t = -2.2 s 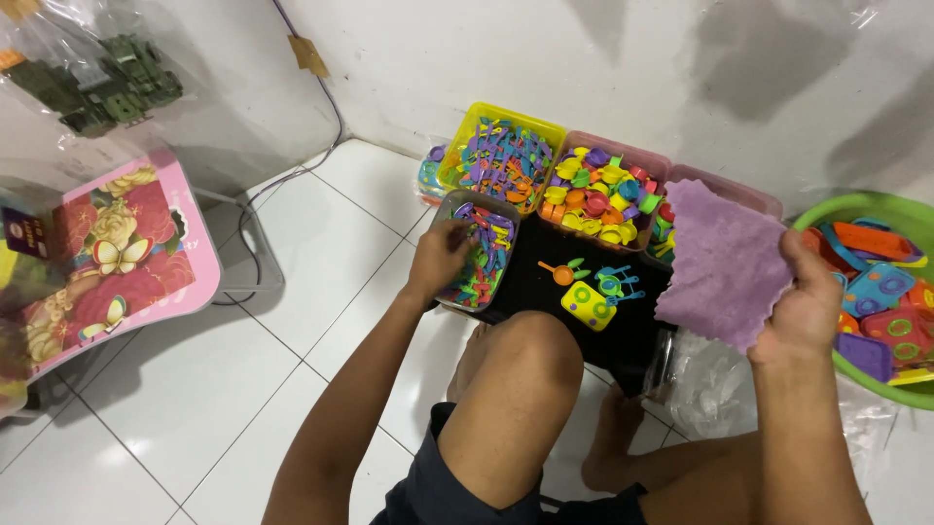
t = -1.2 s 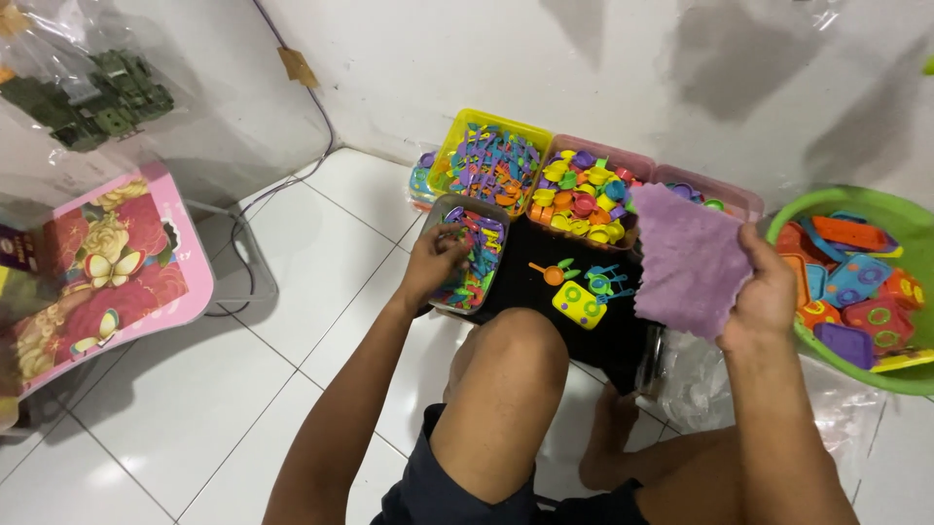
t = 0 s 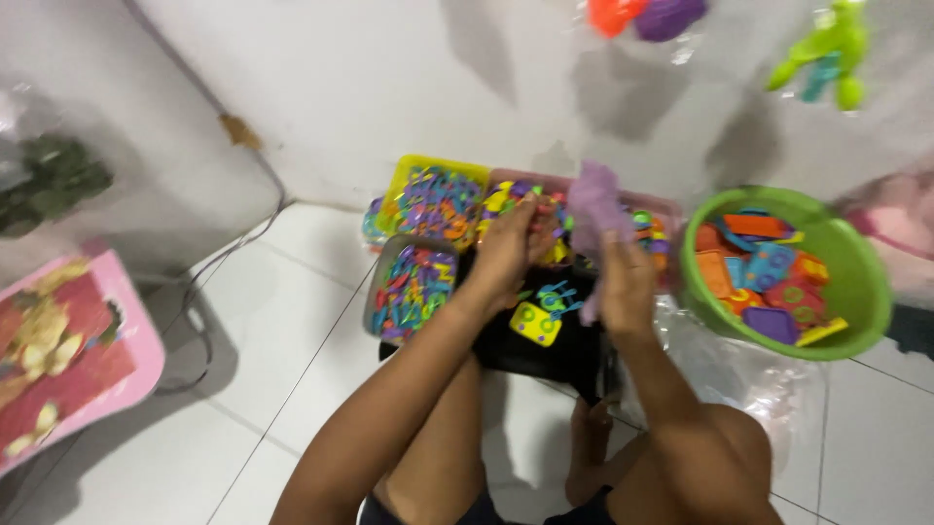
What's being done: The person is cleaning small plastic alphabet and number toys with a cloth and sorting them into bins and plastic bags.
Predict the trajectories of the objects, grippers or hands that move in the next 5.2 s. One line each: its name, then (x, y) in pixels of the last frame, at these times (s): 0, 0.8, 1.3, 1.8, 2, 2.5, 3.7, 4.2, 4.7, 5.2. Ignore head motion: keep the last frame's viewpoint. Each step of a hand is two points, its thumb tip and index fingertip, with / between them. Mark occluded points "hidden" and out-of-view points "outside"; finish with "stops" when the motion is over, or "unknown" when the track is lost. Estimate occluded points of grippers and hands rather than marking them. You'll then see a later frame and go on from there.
purple cloth with pale backing: (598, 219) (624, 206) (617, 215) (619, 217) (608, 220) (612, 222) (625, 227) (615, 221) stops
left hand: (535, 200)/(546, 208) (567, 178)/(620, 187) (557, 175)/(600, 181) (572, 177)/(599, 178) (573, 181)/(600, 182) (585, 193)/(620, 196) (577, 192)/(618, 198) (569, 198)/(609, 198) (566, 194)/(593, 186) (561, 194)/(597, 191)
right hand: (614, 237)/(598, 254) (605, 237)/(599, 237) (596, 251)/(598, 266) (595, 253)/(598, 266) (588, 255)/(598, 275) (597, 252)/(601, 268) (608, 255)/(612, 268) (597, 255)/(601, 270) stops

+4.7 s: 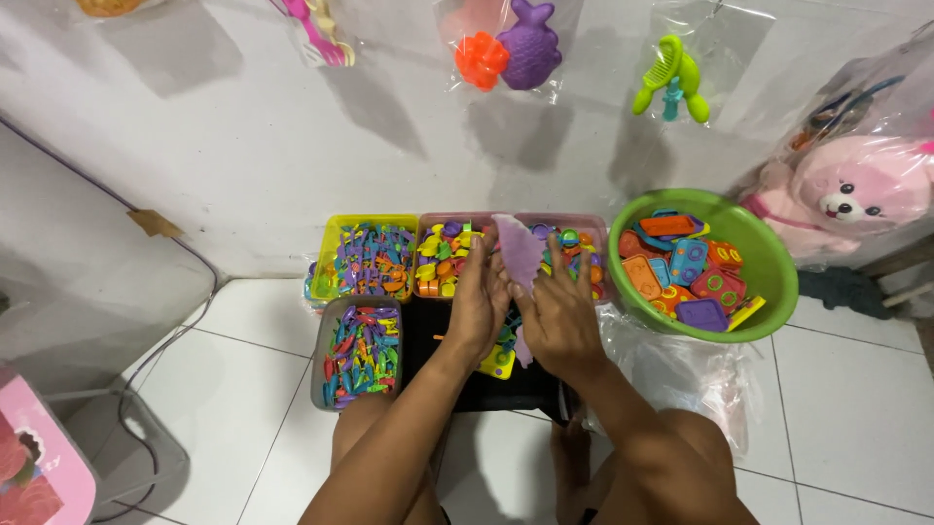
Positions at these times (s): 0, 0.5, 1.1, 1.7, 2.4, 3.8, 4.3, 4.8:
purple cloth with pale backing: (520, 257) (519, 258) (526, 256) (512, 260) (610, 268) (373, 367) (362, 363) (362, 363)
small pink-red toy utensil pair: hidden hidden hidden hidden (514, 325) (493, 342) stops
left hand: (473, 240)/(501, 225) (469, 240)/(507, 229) (487, 247)/(519, 240) (469, 243)/(506, 234) (507, 315)/(517, 306) (348, 360)/(352, 332) (536, 315)/(531, 278) (558, 344)/(552, 299)
right hand: (512, 293)/(522, 303) (514, 291)/(525, 303) (517, 284)/(526, 294) (506, 294)/(523, 305) (637, 248)/(620, 263) (633, 327)/(633, 329) (630, 350)/(621, 343) (636, 343)/(630, 338)

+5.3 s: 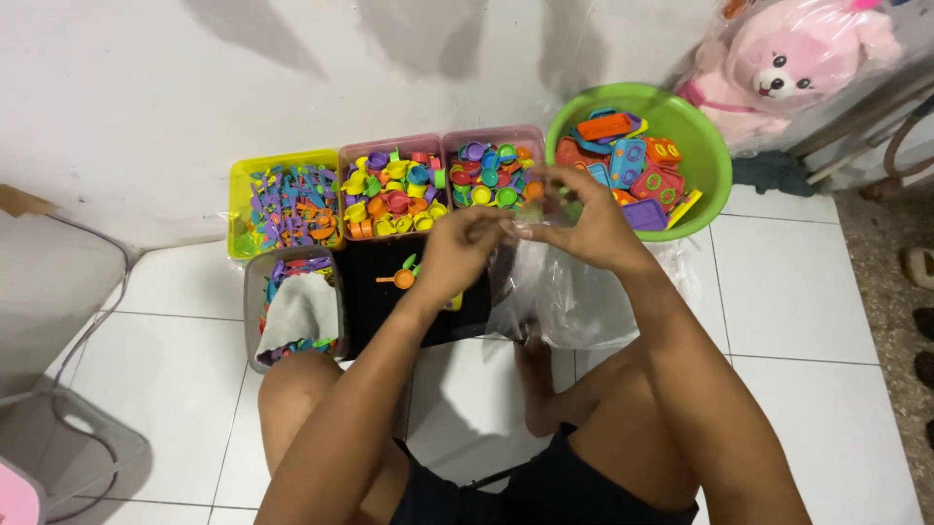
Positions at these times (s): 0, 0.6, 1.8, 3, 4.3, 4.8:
yellow toy stove: (454, 300) (454, 300) (454, 300) (430, 293) (494, 151) (481, 158)
small clear plastic bag: (522, 262) (376, 168) (454, 241) (388, 186) (441, 228) (460, 221)
left hand: (509, 229)/(516, 214) (309, 155)/(302, 144) (456, 221)/(450, 216) (379, 175)/(378, 177) (439, 213)/(432, 202) (460, 217)/(454, 204)
right hand: (519, 239)/(528, 186) (508, 225)/(507, 209) (491, 194)/(489, 171) (447, 312)/(426, 268) (510, 169)/(509, 123) (500, 167)/(491, 133)

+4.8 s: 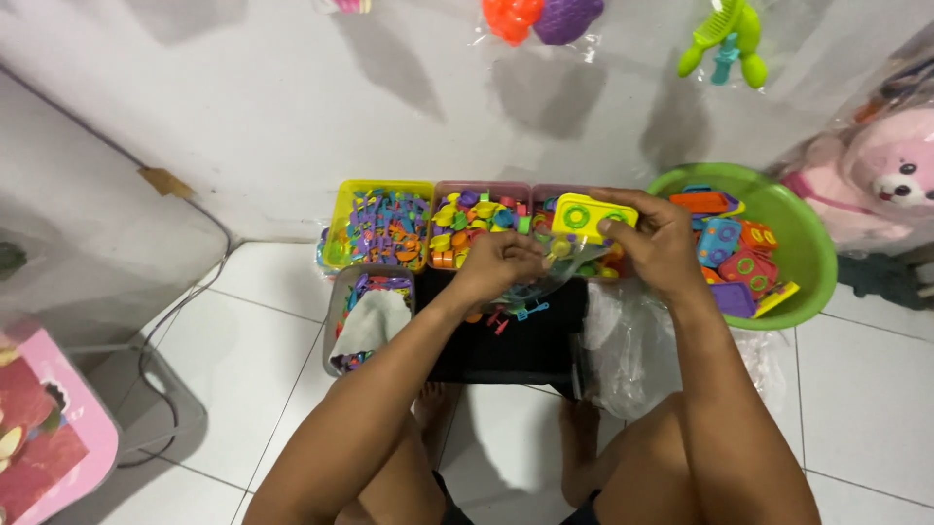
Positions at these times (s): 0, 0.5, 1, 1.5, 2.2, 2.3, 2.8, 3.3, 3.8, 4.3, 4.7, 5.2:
yellow toy stove: (594, 219) (593, 229) (582, 223) (569, 212) (522, 184) (524, 184) (543, 214) (549, 221) (550, 227) (528, 271) (538, 277) (506, 284)
small clear plastic bag: (546, 270) (553, 274) (561, 277) (559, 260) (518, 228) (519, 228) (537, 252) (548, 246) (549, 240) (550, 238) (552, 242) (530, 247)
left hand: (545, 266)/(539, 252) (562, 271)/(553, 256) (569, 253)/(562, 241) (566, 229)/(558, 214) (499, 179)/(509, 181) (501, 177)/(513, 181) (520, 197)/(525, 205) (532, 198)/(535, 210) (534, 202)/(539, 201) (534, 200)/(541, 195) (545, 235)/(540, 193) (522, 224)/(520, 216)
right hand: (599, 228)/(597, 196) (604, 222)/(602, 190) (589, 234)/(601, 196) (579, 237)/(588, 193) (524, 286)/(522, 270) (521, 288)/(522, 269) (585, 211)/(576, 207) (584, 213)/(583, 209) (584, 209)/(587, 202) (584, 213)/(586, 207) (575, 219)/(576, 209) (561, 229)/(598, 205)

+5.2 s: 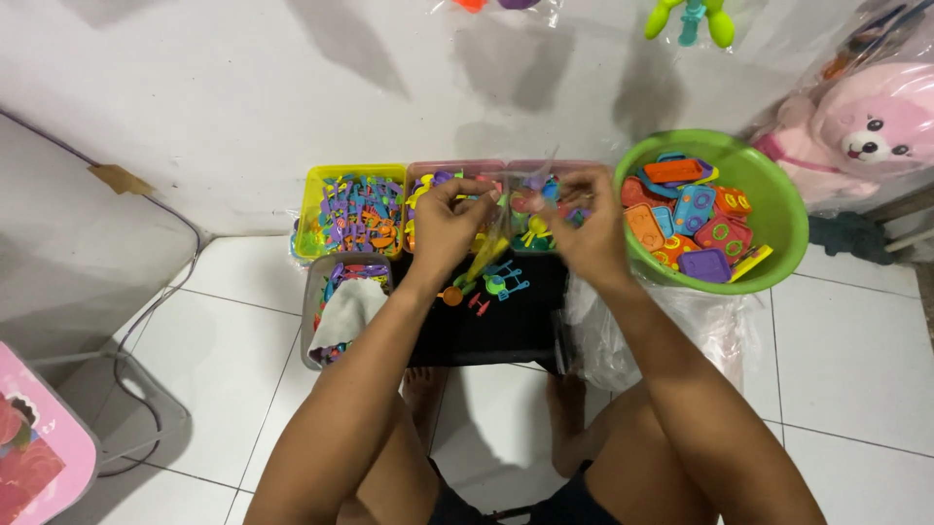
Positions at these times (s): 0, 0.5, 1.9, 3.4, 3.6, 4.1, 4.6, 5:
small pink-red toy utensil pair: (479, 305) (479, 305) hidden (510, 178) (493, 164) (490, 193) stops
yellow toy stove: (483, 262) (502, 265) (460, 252) (515, 255) (505, 252) (500, 276) stops
small clear plastic bag: (505, 223) (514, 221) (470, 194) (525, 205) (515, 195) (506, 205) (500, 200) (497, 194)
left hand: (495, 200)/(492, 191) (504, 195)/(481, 164) (463, 187)/(452, 172) (525, 200)/(515, 183) (512, 187)/(502, 169) (486, 164)/(489, 152) (482, 151)/(490, 139) (464, 147)/(477, 132)
right hand: (534, 202)/(571, 175) (524, 208)/(532, 166) (484, 302)/(484, 304) (534, 221)/(541, 162) (505, 254)/(505, 227) (486, 259)/(481, 243) (482, 263)/(473, 239) (488, 259)/(474, 235)

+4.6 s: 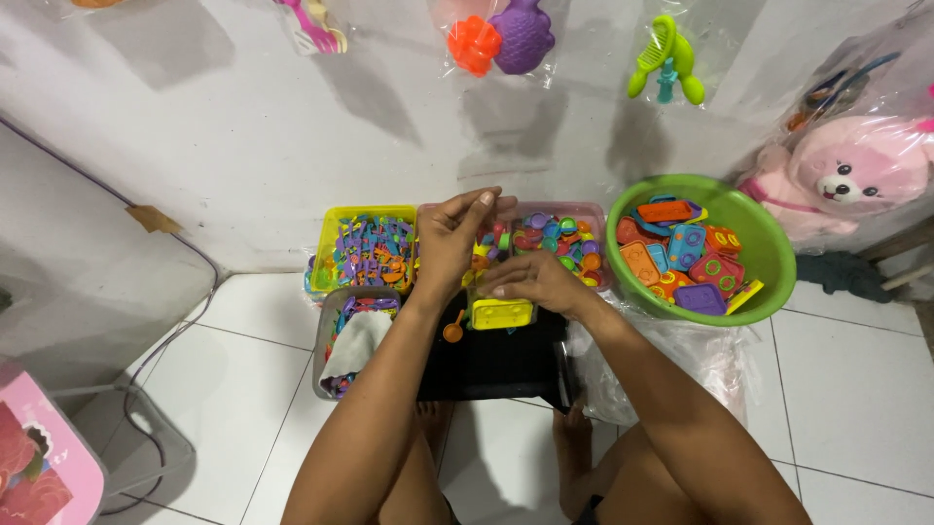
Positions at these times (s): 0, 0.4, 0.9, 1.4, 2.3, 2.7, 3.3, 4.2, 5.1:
small pink-red toy utensil pair: (498, 229) (496, 230) (497, 224) (560, 184) (551, 237) (554, 263) (513, 273) (477, 265) hidden
yellow toy stove: (502, 312) (502, 311) (503, 308) (542, 269) (551, 279) (546, 269) (512, 275) (476, 265) (465, 255)
small clear plastic bag: (508, 238) (505, 233) (509, 227) (574, 197) (582, 214) (559, 197) (523, 210) (482, 188) (471, 181)
small green toy utensil pair: (473, 318) (473, 318) (473, 318) (473, 318) (473, 318) (473, 318) (473, 318) hidden (509, 279)
left hand: (492, 194)/(499, 183) (476, 191)/(487, 178) (487, 194)/(490, 167) (521, 282)/(524, 244) (534, 273)/(541, 253) (529, 264)/(536, 247) (503, 225)/(509, 217) (459, 214)/(470, 207) (449, 218)/(448, 211)
right hand: (490, 297)/(482, 275) (496, 292)/(483, 271) (501, 288)/(489, 264) (546, 253)/(539, 223) (584, 204)/(573, 204) (570, 230)/(570, 217) (543, 266)/(541, 246) (479, 343)/(473, 338) (524, 286)/(511, 267)

